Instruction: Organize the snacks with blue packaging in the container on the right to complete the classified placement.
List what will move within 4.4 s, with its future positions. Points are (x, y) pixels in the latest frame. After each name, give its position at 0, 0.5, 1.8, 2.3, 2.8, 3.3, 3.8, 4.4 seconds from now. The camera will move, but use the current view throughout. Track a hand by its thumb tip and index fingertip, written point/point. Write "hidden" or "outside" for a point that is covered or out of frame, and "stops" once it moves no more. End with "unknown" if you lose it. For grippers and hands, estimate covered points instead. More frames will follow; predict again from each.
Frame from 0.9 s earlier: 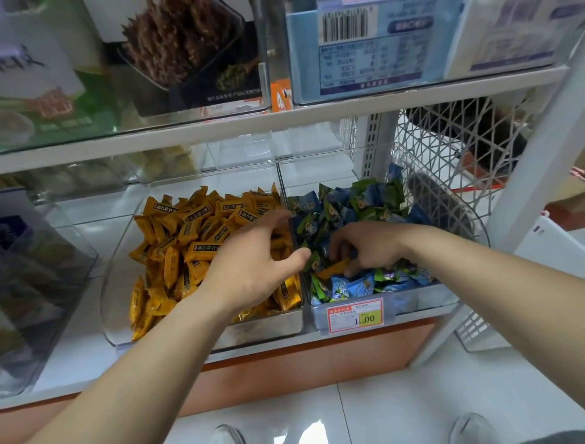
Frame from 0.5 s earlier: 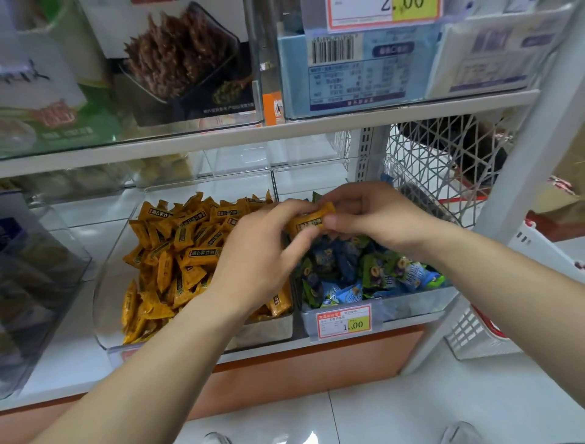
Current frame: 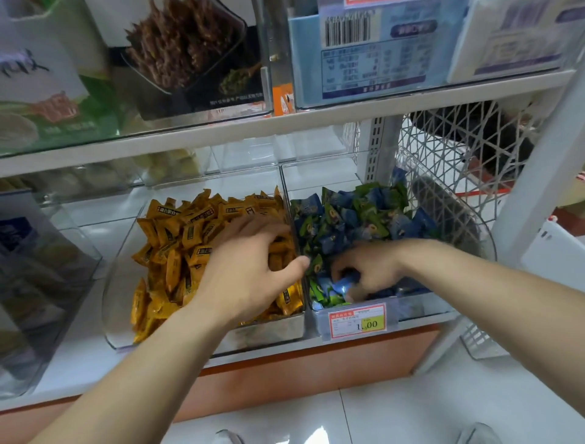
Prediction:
pile of blue and green snack packets: (358, 233) (364, 249) (354, 232) (358, 244) (352, 227) (351, 243) (349, 245) (349, 261)
left hand: (307, 255)/(289, 224) (310, 255)/(292, 226) (427, 281)/(428, 241) (352, 258)/(352, 238) (422, 282)/(430, 261) (361, 252)/(369, 236) (402, 203)/(389, 179) (406, 249)/(402, 236)
right hand: (344, 300)/(332, 282) (359, 232)/(351, 216) (433, 311)/(444, 300) (431, 309)/(444, 295) (430, 307)/(444, 297) (432, 306)/(448, 301) (410, 279)/(410, 277) (404, 279)/(407, 275)

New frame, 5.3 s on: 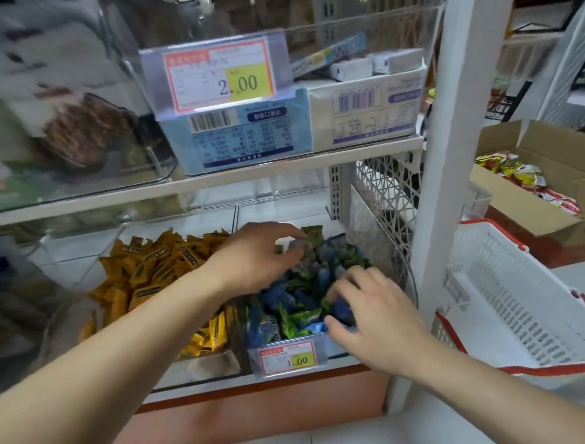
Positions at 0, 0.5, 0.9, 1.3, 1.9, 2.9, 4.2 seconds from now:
pile of blue and green snack packets: (302, 284) (307, 292) (319, 282) (307, 269) (307, 272) (294, 283) (305, 275)
left hand: (304, 244)/(308, 231) (237, 291)/(237, 254) (239, 289)/(233, 248) (236, 290)/(231, 248) (235, 292)/(232, 249) (217, 277)/(221, 248) (192, 299)/(193, 267)
right hand: (324, 318)/(330, 305) (264, 295)/(257, 270) (303, 245)/(319, 233) (266, 328)/(281, 319) (252, 352)/(262, 335) (260, 274)/(259, 246) (266, 293)/(282, 257)

